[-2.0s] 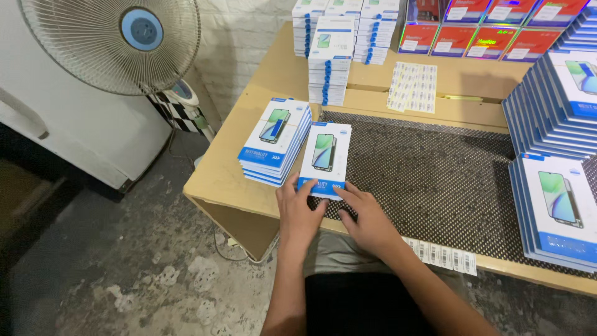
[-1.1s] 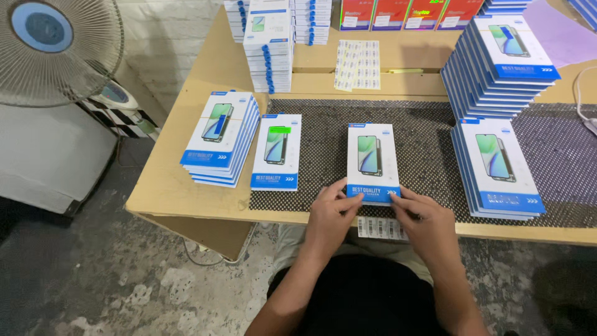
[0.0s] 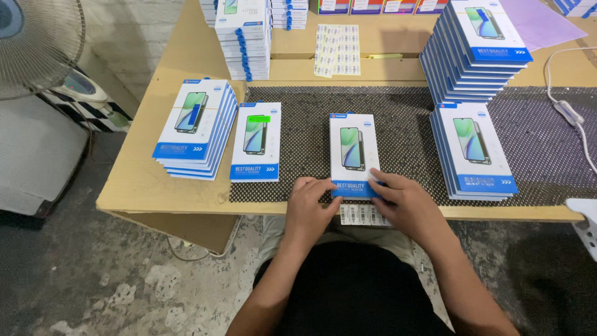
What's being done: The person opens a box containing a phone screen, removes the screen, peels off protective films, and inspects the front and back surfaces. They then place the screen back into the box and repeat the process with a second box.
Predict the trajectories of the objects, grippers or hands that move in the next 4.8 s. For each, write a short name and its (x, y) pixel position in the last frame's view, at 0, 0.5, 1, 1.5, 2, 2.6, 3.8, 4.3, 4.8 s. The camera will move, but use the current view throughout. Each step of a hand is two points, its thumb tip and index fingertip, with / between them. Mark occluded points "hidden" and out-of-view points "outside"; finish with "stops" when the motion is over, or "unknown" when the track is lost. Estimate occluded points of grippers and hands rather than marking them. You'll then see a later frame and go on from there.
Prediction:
white and blue phone screen box: (354, 155) (353, 155) (355, 156) (355, 152) (345, 152) stops
black SUNSHINE card: hidden hidden (349, 156) (349, 156) (349, 156) (344, 150) (385, 134) (389, 155) (385, 161)
right hand: (375, 199)/(366, 183) (374, 201)/(364, 184) (393, 152)/(385, 142) (366, 88)/(386, 27) (354, 112)/(352, 103) (347, 121)/(347, 113) (397, 95)/(394, 93) (394, 125)/(394, 120) (389, 130)/(388, 126)

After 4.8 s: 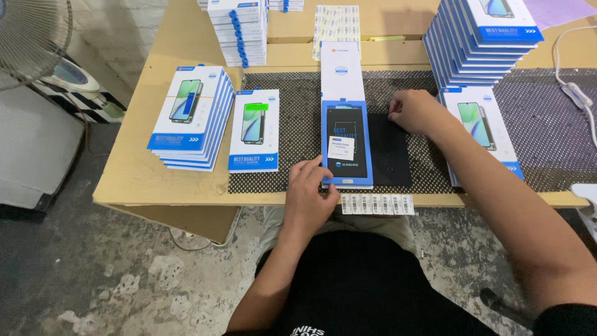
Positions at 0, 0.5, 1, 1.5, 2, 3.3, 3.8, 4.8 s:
black SUNSHINE card: (388, 149) (390, 150) (396, 166) stops
small white packet: (341, 148) (341, 148) (341, 149) (342, 149) (392, 139) (389, 147) stops
black phone screen: (346, 141) (346, 141) (346, 141) (346, 141) (346, 141) (347, 144) (346, 144) (392, 115)
clear printed protective film: (346, 141) (346, 141) (346, 141) (346, 141) (346, 141) (347, 144) (346, 144) (392, 115)
left hand: (331, 189)/(330, 179) (330, 189)/(329, 180) (331, 189)/(330, 179) (333, 190)/(330, 181) (331, 189)/(329, 180) (336, 189)/(333, 179) (336, 189)/(333, 179) (349, 191)/(339, 171)
right hand: (392, 117)/(391, 113) (389, 117)/(393, 111) (343, 148)/(352, 134) (344, 148)/(351, 138) (397, 131)/(400, 125) (362, 108)/(365, 111) (357, 108)/(365, 110) (424, 67)/(425, 72)

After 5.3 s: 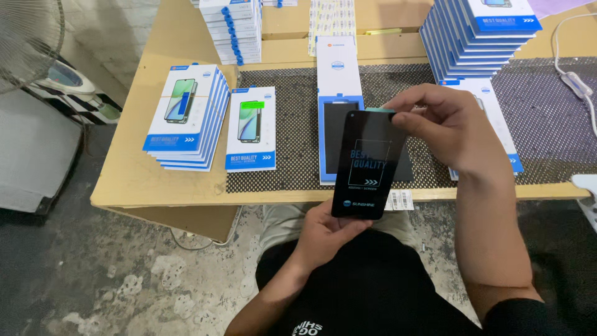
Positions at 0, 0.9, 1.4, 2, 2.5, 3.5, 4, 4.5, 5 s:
black phone screen: (368, 164) (360, 173) (369, 175) (377, 174) (375, 169) (371, 169) (370, 176) (375, 177) (378, 179)
clear printed protective film: (368, 164) (359, 180) (368, 194) (384, 217) (378, 205) (365, 239) (373, 247) (372, 252) (369, 255)
left hand: (364, 225)/(364, 210) (365, 226)/(370, 224) (362, 229)/(367, 234) (344, 222)/(349, 227) (336, 211)/(335, 193) (314, 200)/(306, 192) (317, 212)/(310, 203) stops
right hand: (397, 116)/(388, 108) (366, 170)/(369, 166) (399, 215)/(400, 206) (448, 226)/(444, 227) (425, 229)/(419, 221) (435, 246)/(427, 241) (439, 252)/(429, 247) (445, 258)/(431, 252) (443, 264)/(436, 261)

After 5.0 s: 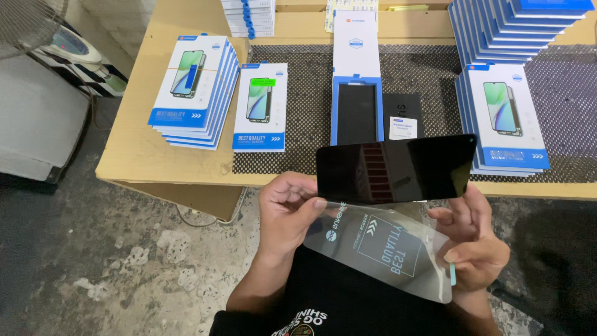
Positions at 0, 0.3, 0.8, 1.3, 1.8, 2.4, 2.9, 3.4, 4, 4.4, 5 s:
black phone screen: (395, 170) (399, 172) (400, 171) (396, 165) (396, 167) (400, 193) (394, 199) (399, 198) (411, 168) (409, 155) (400, 159)
clear printed protective film: (378, 247) (379, 248) (378, 246) (383, 239) (396, 167) (401, 194) (399, 198) (400, 193) (412, 158) (411, 149) (409, 158)
left hand: (325, 200)/(319, 190) (326, 198)/(319, 188) (325, 192)/(317, 184) (328, 188)/(319, 181) (334, 183)/(330, 177) (342, 198)/(347, 158) (345, 184)/(350, 170) (349, 189)/(352, 176) (347, 152)/(349, 151) (333, 137)/(337, 134) (325, 143)/(329, 135)
right hand: (456, 263)/(447, 259) (457, 267)/(449, 259) (453, 274)/(444, 263) (459, 260)/(449, 251) (483, 202)/(482, 188) (466, 200)/(469, 193) (458, 202)/(458, 194) (470, 179)/(468, 181) (495, 138)/(497, 140) (504, 127)/(510, 129) (502, 143)/(497, 140)

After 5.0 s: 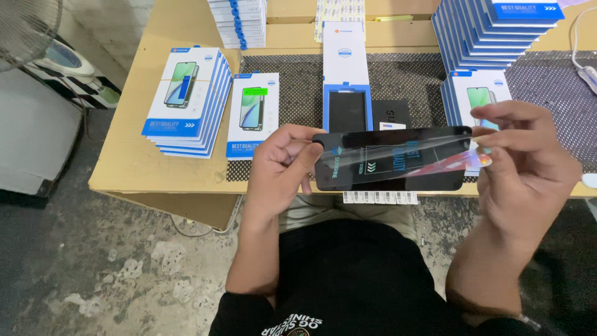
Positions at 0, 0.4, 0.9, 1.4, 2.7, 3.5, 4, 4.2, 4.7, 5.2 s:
black phone screen: (391, 160) (383, 169) (373, 165) (398, 175) (371, 111) (373, 150) stops
clear printed protective film: (399, 159) (397, 173) (375, 165) (398, 175) (371, 111) (373, 150) stops
left hand: (318, 146)/(322, 138) (323, 154)/(327, 147) (317, 152)/(320, 146) (345, 164)/(351, 155) (331, 150)/(318, 131) (366, 181)/(363, 154) (345, 165)/(353, 161) (360, 173)/(367, 157) (340, 163)/(353, 155) (353, 167)/(361, 157)
right hand: (486, 141)/(481, 139) (484, 183)/(477, 177) (492, 194)/(491, 204) (355, 245)/(355, 175) (416, 205)/(409, 163) (374, 202)/(376, 179) (376, 200)/(378, 173) (377, 200)/(378, 176) (378, 199)/(380, 171) (375, 196)/(378, 171)

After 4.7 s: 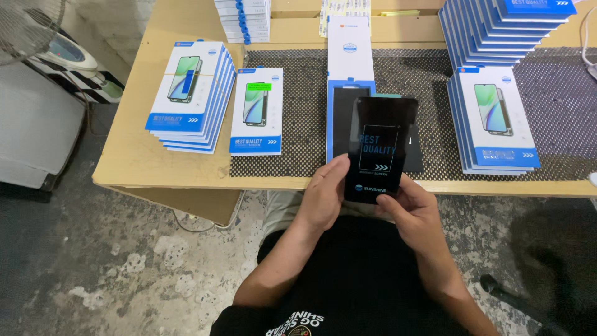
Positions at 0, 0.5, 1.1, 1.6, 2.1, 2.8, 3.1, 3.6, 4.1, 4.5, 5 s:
black phone screen: (380, 151) (378, 152) (377, 154) (381, 153) (386, 159) (389, 159) (387, 160) (391, 163) (402, 173) (398, 170) (373, 181)
clear printed protective film: (380, 151) (378, 152) (377, 154) (381, 153) (386, 159) (389, 159) (387, 160) (391, 163) (402, 173) (398, 170) (373, 181)
left hand: (343, 162)/(358, 153) (357, 166)/(365, 155) (358, 168)/(366, 154) (361, 177)/(366, 152) (369, 179)/(375, 150) (370, 181)/(376, 151) (370, 182)/(377, 151) (369, 184)/(378, 153) (380, 193)/(390, 165) (376, 190)/(384, 163) (366, 178)/(366, 151)
right hand: (382, 198)/(384, 170) (379, 196)/(382, 169) (379, 199)/(383, 171) (383, 200)/(385, 172) (389, 196)/(384, 182) (402, 193)/(393, 193) (414, 183)/(389, 187) (411, 184)/(400, 157) (433, 140)/(419, 120) (444, 158)/(415, 126) (387, 201)/(381, 181)

